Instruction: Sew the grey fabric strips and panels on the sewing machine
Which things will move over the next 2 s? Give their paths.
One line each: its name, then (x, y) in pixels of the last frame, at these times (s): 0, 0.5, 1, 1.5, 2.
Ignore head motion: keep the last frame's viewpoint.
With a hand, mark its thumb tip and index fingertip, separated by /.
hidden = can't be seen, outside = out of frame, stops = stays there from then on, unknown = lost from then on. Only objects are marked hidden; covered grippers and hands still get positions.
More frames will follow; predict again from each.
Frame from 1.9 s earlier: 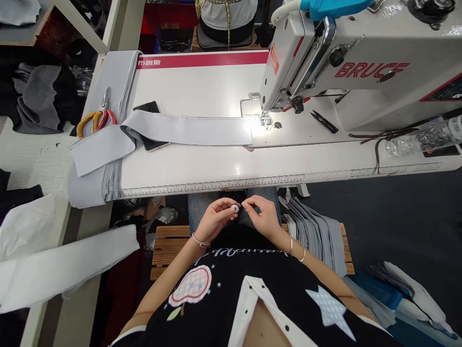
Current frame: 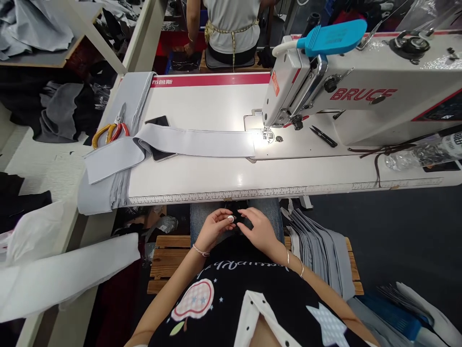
left hand: (235, 218)/(230, 213) (224, 218)/(224, 213) (225, 221)/(226, 216) (226, 218)/(226, 214) (239, 218)/(236, 213)
right hand: (240, 222)/(238, 212) (235, 222)/(231, 211) (235, 218)/(235, 223) (237, 221)/(236, 209) (237, 222)/(231, 217)

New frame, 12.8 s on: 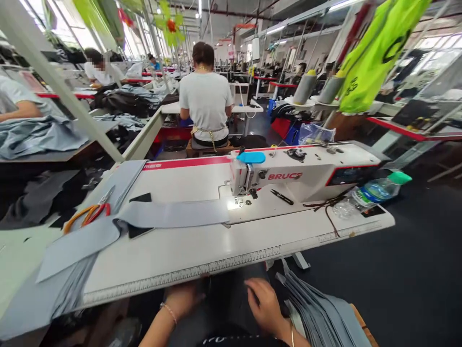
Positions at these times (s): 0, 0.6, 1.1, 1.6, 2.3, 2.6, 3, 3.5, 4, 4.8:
long grey fabric strip: (144, 215) (144, 215) (145, 215) (143, 218) (145, 222) (143, 224) (144, 224) (146, 222) (151, 218) (159, 211)
left hand: (202, 296)/(207, 278) (212, 225)/(217, 217) (217, 219)/(218, 220) (219, 209)/(220, 212) (222, 207)/(226, 204) (223, 210)/(224, 204) (216, 200)/(219, 204) (220, 196)/(222, 186) (227, 211)/(231, 204) (230, 210)/(232, 199)
right hand: (253, 290)/(245, 284) (257, 256)/(250, 254) (265, 259)/(259, 257) (249, 236)/(243, 230) (233, 227)/(231, 219) (231, 227)/(228, 219) (231, 226)/(227, 220) (230, 227)/(226, 221) (231, 228)/(226, 221) (233, 225)/(233, 214)

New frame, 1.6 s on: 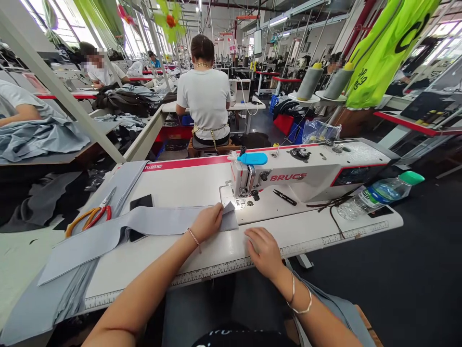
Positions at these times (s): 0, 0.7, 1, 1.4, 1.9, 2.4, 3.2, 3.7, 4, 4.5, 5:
long grey fabric strip: (143, 221) (145, 224) (143, 227) (144, 227) (147, 225) (151, 220) (159, 213) stops
left hand: (220, 211)/(221, 214) (223, 209)/(227, 206) (224, 212)/(225, 205) (217, 202)/(220, 205) (221, 197)/(223, 187) (228, 213)/(232, 206) (231, 212)/(233, 200) (230, 213)/(232, 201) (231, 213)/(232, 200) (230, 213)/(231, 202) (230, 213)/(232, 214)
right hand: (250, 240)/(244, 234) (234, 230)/(232, 221) (232, 229)/(229, 221) (232, 228)/(228, 222) (231, 230)/(227, 223) (232, 231)/(227, 223) (234, 227)/(234, 215) (234, 226)/(235, 215) (235, 226)/(236, 215) (235, 226)/(236, 215) (239, 222)/(237, 213)

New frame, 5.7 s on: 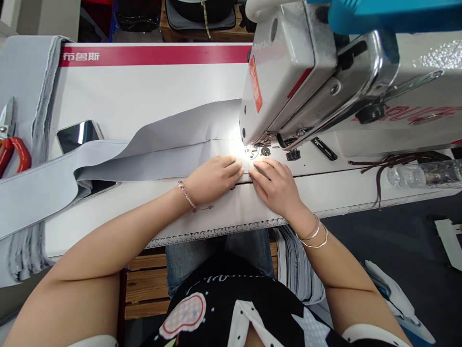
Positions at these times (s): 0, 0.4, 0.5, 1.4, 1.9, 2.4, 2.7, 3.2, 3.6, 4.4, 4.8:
left hand: (237, 177)/(240, 173) (238, 180)/(241, 176) (238, 181)/(241, 176) (238, 180)/(240, 172) (239, 182)/(240, 170) (238, 179)/(241, 167) (237, 177)/(240, 165) (237, 175)/(241, 163) (237, 174)/(240, 162) stops
right hand: (255, 178)/(250, 172) (254, 178)/(249, 172) (254, 177)/(249, 172) (253, 177)/(249, 171) (253, 176)/(251, 169) (251, 176)/(251, 168) (250, 176)/(251, 167) (249, 174)/(251, 165) (249, 173)/(250, 163) (248, 172)/(249, 161) (248, 171)/(249, 159)

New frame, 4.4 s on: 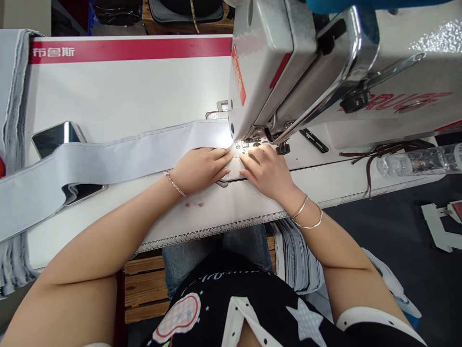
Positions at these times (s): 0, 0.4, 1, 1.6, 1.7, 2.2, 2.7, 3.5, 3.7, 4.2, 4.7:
long grey fabric strip: (103, 163) (102, 163) (102, 162) (101, 163) (100, 164) (92, 162) (84, 161) (69, 134) (77, 134) (83, 137) (83, 136)
left hand: (229, 168)/(232, 155) (229, 167)/(230, 157) (228, 165)/(230, 154) (228, 165)/(231, 150) (228, 164)/(231, 150) (173, 153)/(172, 135) (65, 171)/(78, 151) outside (103, 117)/(105, 93) (144, 152)/(152, 123) (157, 147)/(158, 119)
right hand: (240, 168)/(241, 157) (240, 167)/(242, 155) (238, 167)/(240, 153) (238, 167)/(240, 152) (238, 167)/(240, 152) (212, 177)/(207, 162) (180, 138)/(171, 126) (185, 134)/(179, 114) (180, 142)/(176, 115) (173, 151)/(168, 122) (163, 150)/(163, 117)

